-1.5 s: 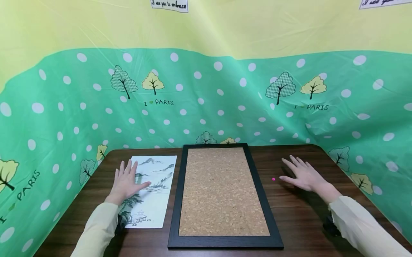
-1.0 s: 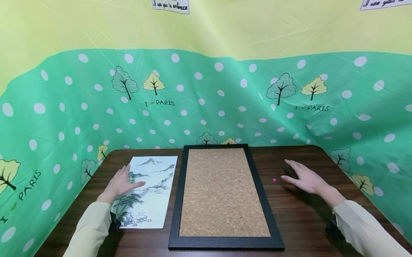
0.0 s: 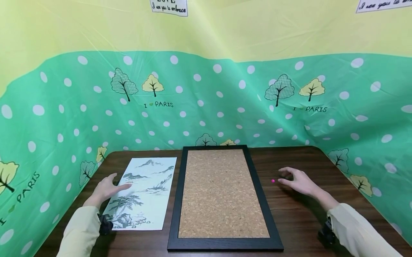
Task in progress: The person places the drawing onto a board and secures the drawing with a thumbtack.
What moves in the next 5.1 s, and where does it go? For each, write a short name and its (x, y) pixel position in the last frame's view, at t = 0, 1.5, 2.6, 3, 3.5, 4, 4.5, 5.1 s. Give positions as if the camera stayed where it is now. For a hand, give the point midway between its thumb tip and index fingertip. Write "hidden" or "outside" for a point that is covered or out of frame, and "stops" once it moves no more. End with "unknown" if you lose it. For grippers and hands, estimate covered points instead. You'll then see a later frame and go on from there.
ink landscape drawing on white paper: (144, 191) (145, 191) (143, 190) (141, 185) (138, 177) (144, 171) (164, 169) (188, 172)
left hand: (127, 181) (127, 188) (124, 186) (123, 180) (119, 173) (122, 167) (144, 164) (169, 168)
right hand: (286, 176) (280, 181) (284, 182) (284, 181) (283, 180) (282, 179) (281, 177) (279, 177)

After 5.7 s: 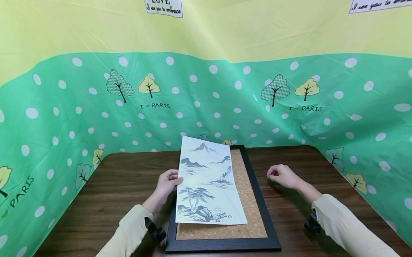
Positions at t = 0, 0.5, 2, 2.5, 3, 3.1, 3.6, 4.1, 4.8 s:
ink landscape drawing on white paper: (207, 181) (214, 188) (217, 192) stops
pink thumbtack: (268, 176) (268, 177) (268, 177) (266, 176) (251, 164) (247, 161) (233, 156) (222, 159) (215, 159)
left hand: (188, 176) (194, 183) (194, 185) (184, 183) (183, 189) stops
right hand: (276, 178) (274, 179) (276, 180) (273, 177) (258, 166) (255, 163) (239, 159) (228, 161) (222, 159)

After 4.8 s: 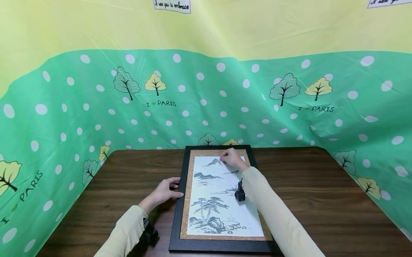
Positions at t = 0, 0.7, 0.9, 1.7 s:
right hand: (227, 159) (229, 160) (228, 160) (239, 162)

